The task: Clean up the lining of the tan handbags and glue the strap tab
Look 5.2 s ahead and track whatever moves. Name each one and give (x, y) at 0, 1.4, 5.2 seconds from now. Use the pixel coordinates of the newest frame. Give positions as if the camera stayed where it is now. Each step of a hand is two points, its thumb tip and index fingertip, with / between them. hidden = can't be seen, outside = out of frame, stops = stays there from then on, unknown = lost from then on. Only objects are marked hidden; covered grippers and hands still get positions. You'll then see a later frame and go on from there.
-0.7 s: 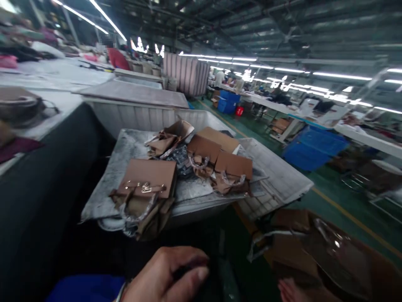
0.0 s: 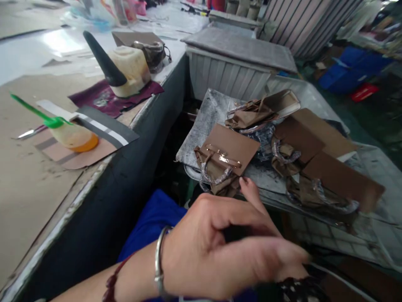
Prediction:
tan handbag with brown lining: (225, 159) (208, 180) hidden
left hand: (274, 247)/(265, 247) (180, 195)/(176, 204) unknown

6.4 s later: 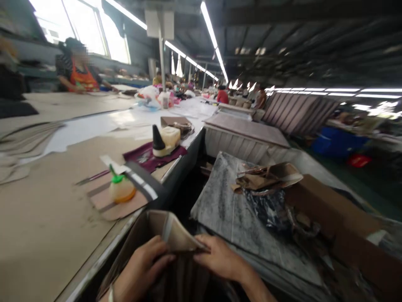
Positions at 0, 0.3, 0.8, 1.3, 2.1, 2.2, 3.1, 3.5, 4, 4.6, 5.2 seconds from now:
tan handbag with brown lining: (170, 256) (168, 277) (174, 268) (177, 269) (176, 275) (176, 276) (185, 274) (184, 277) (184, 277) (180, 277) (176, 275)
right hand: (196, 265)/(188, 255) (195, 261)/(187, 248) (200, 252)/(192, 247) (201, 250)/(193, 248) (204, 248)/(197, 247) (204, 249)/(197, 247) (210, 252)/(204, 254) (207, 247)/(207, 259) (195, 240)/(199, 250) (194, 236)/(198, 245) (192, 238)/(196, 246)

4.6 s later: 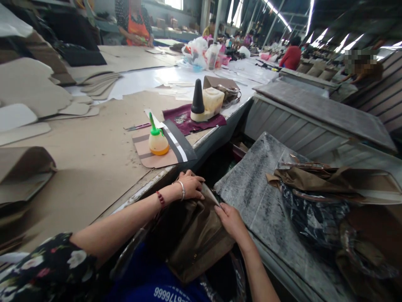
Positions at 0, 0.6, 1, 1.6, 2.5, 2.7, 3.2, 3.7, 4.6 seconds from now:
left hand: (204, 199)/(199, 195) (199, 191)/(196, 191) (202, 188)/(198, 188) (202, 188)/(200, 188) (204, 188)/(201, 187) (203, 188)/(200, 187) (201, 186)/(198, 185) (200, 186)/(197, 186) (198, 182)/(195, 184)
right hand: (216, 207)/(217, 215) (214, 208)/(216, 216) (213, 208)/(214, 215) (214, 208)/(214, 216) (215, 208)/(211, 204) (214, 205)/(212, 209) (211, 198)/(212, 205) (207, 195)/(208, 200) (205, 195)/(200, 187)

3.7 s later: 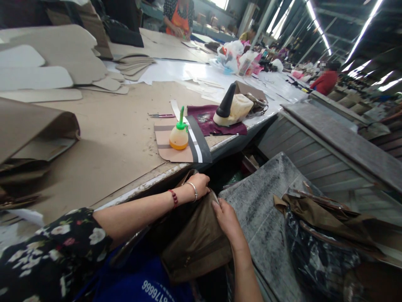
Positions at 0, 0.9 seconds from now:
right hand: (214, 202)/(213, 207) (212, 202)/(208, 192)

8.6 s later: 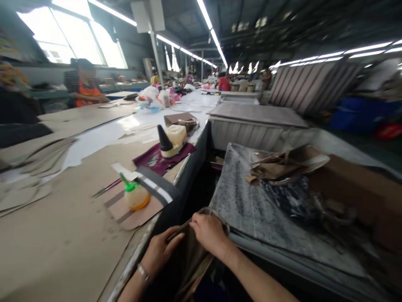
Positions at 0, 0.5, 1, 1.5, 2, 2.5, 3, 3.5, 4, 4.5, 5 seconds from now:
tan handbag with brown lining: (192, 256) (199, 253) (207, 250) (193, 258) (191, 254) (192, 254) (193, 254) (193, 253) stops

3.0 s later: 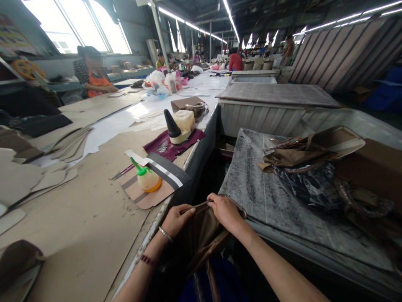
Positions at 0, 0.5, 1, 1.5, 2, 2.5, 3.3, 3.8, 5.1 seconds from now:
left hand: (197, 209)/(197, 215) (197, 212)/(199, 209) (199, 211)/(198, 211) (198, 213)/(198, 213) (204, 209)/(203, 212) (201, 212)/(200, 214) (199, 214)/(198, 217) (201, 215)/(200, 218) (206, 201)/(209, 203)
right hand: (209, 203)/(207, 201) (207, 202)/(206, 202) (207, 202)/(206, 202) (206, 203)/(205, 203) (207, 207)/(205, 202) (215, 202)/(214, 204) (211, 200)/(212, 201) (211, 198)/(214, 201) (209, 198)/(210, 199)

